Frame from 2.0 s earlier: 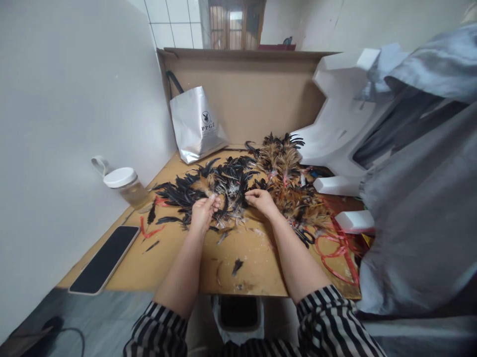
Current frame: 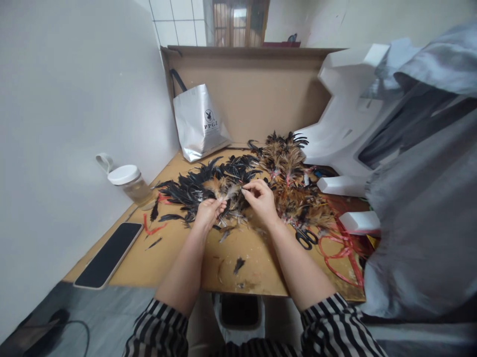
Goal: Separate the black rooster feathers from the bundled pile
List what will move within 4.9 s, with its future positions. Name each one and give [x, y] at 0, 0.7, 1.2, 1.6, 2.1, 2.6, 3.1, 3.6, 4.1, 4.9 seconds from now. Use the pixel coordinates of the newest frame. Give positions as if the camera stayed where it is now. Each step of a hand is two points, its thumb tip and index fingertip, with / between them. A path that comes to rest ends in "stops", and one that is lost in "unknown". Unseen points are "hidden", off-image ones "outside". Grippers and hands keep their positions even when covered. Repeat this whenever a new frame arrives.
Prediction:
small bunch of brown feathers: [217, 189] [227, 192] [226, 192] [229, 193] [206, 183] [206, 184] [209, 185] [217, 188] [197, 184] [190, 180]
bundle of black rooster feathers: [189, 187] [189, 187] [189, 187] [189, 187] [189, 187] [189, 187] [189, 187] [189, 187] [189, 187] [207, 179]
left hand: [225, 199]/[224, 202] [232, 203]/[233, 207] [232, 205]/[235, 209] [234, 206]/[236, 212] [215, 194]/[216, 197] [215, 194]/[216, 197] [218, 195]/[219, 198] [225, 199]/[226, 200] [210, 193]/[210, 192] [202, 191]/[204, 191]
right hand: [244, 193]/[243, 190] [233, 200]/[235, 202] [233, 202]/[232, 202] [232, 202]/[233, 206] [255, 195]/[255, 197] [249, 222]/[249, 220] [256, 210]/[255, 211] [239, 196]/[238, 197] [244, 189]/[246, 184] [205, 201]/[204, 187]

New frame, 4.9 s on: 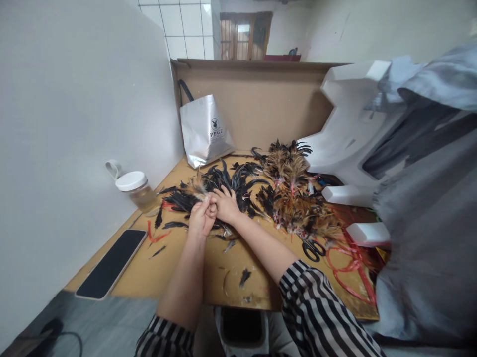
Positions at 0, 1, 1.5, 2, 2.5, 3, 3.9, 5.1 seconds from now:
small bunch of brown feathers: [198, 187] [175, 194] [177, 193] [180, 193] [181, 191] [193, 190] [225, 196] [231, 198]
bundle of black rooster feathers: [215, 187] [229, 176] [232, 178] [233, 180] [228, 182] stops
left hand: [209, 199]/[211, 199] [183, 202]/[183, 202] [187, 201]/[185, 202] [189, 200]/[188, 201] [192, 200]/[190, 201] [202, 200]/[202, 199] [230, 210]/[231, 211] [236, 214]/[238, 217]
right hand: [210, 208]/[209, 194] [235, 187]/[234, 182] [238, 188]/[238, 185] [241, 177]/[239, 166] [233, 181]/[232, 181] [228, 188]/[229, 189] [236, 205]/[235, 204] [236, 208]/[236, 207]

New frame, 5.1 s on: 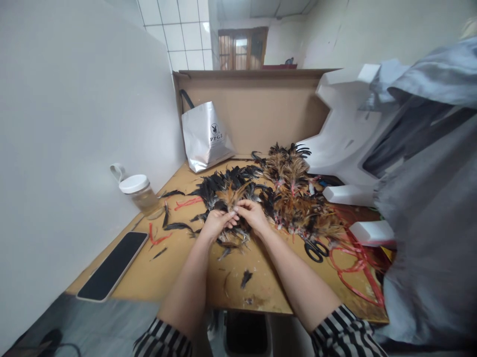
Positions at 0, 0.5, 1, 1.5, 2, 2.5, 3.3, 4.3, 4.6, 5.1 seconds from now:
small bunch of brown feathers: [231, 198] [234, 200] [212, 196] [202, 215] [201, 218] [198, 218] [198, 219] [206, 222] [207, 216] [218, 214]
left hand: [236, 213]/[238, 217] [238, 216]/[242, 220] [221, 207]/[224, 209] [213, 225]/[213, 224] [210, 229]/[210, 228] [209, 230]/[211, 228] [210, 229]/[211, 227] [217, 231]/[219, 228] [213, 225]/[215, 223] [225, 222]/[227, 219]
right hand: [236, 208]/[236, 207] [237, 211]/[238, 213] [244, 202]/[241, 200] [255, 202]/[252, 202] [250, 207]/[247, 206] [250, 208]/[247, 206] [250, 197]/[248, 197] [226, 233]/[222, 234] [225, 229]/[222, 228] [241, 208]/[226, 211]

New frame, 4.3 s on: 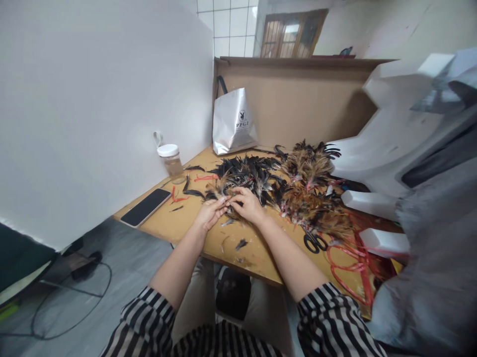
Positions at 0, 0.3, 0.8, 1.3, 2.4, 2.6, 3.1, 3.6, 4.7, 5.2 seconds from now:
small bunch of brown feathers: [218, 190] [220, 187] [229, 187] [228, 188] [233, 188] [234, 188] [236, 189] [236, 188] [227, 184] [231, 186]
left hand: [225, 200]/[228, 199] [223, 195]/[225, 194] [234, 196]/[236, 194] [234, 199]/[236, 198] [239, 201]/[238, 203] [240, 202]/[239, 203] [239, 206]/[238, 210] [239, 203]/[241, 202] [230, 195]/[233, 196] [234, 197]/[236, 201]
right hand: [232, 203]/[229, 203] [232, 199]/[230, 198] [249, 184]/[236, 185] [242, 188]/[232, 188] [237, 195]/[237, 194] [235, 198]/[236, 200] [235, 201]/[236, 201] [237, 197]/[237, 195] [232, 201]/[234, 195] [234, 201]/[237, 199]

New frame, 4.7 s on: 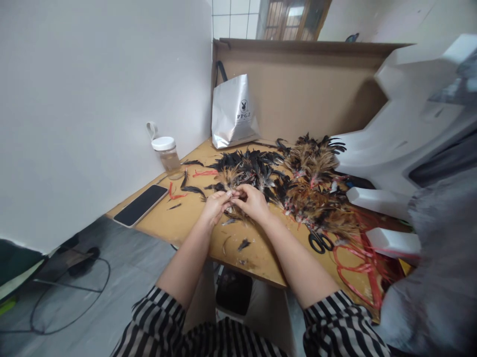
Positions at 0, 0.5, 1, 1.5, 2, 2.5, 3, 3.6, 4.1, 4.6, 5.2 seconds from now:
small bunch of brown feathers: [229, 181] [233, 183] [213, 173] [206, 171] [210, 176] [212, 176] [230, 185] [230, 183] [230, 182] [230, 186] [234, 187]
left hand: [232, 193]/[235, 194] [236, 195]/[238, 199] [218, 185]/[221, 185] [211, 185]/[213, 184] [215, 188]/[218, 186] [216, 189]/[218, 187] [227, 199]/[231, 198] [228, 194]/[230, 195] [230, 196]/[233, 197] [231, 198]/[233, 201] [235, 200]/[235, 205]
right hand: [234, 200]/[236, 192] [236, 199]/[239, 197] [246, 192]/[245, 191] [237, 206]/[239, 209] [248, 193]/[248, 191] [243, 213]/[244, 214] [242, 188]/[243, 190] [237, 189]/[239, 196] [236, 192]/[238, 194] [234, 194]/[234, 196] [233, 195]/[238, 198]

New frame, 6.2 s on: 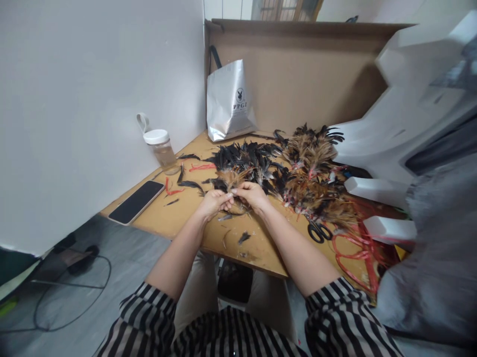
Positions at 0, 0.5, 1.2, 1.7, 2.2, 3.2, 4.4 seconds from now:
small bunch of brown feathers: [232, 181] [222, 175] [225, 177] [230, 180] [236, 188] [230, 181] [228, 178]
left hand: [233, 195]/[232, 202] [224, 187]/[226, 187] [226, 189]/[229, 190] [230, 194]/[233, 195] [234, 202]/[236, 205] [232, 195]/[235, 197] [231, 192]/[232, 195]
right hand: [231, 190]/[236, 193] [248, 207]/[247, 203] [259, 179]/[260, 180] [241, 185]/[242, 185] [244, 196]/[245, 202] [235, 188]/[237, 191] [232, 192]/[233, 188]

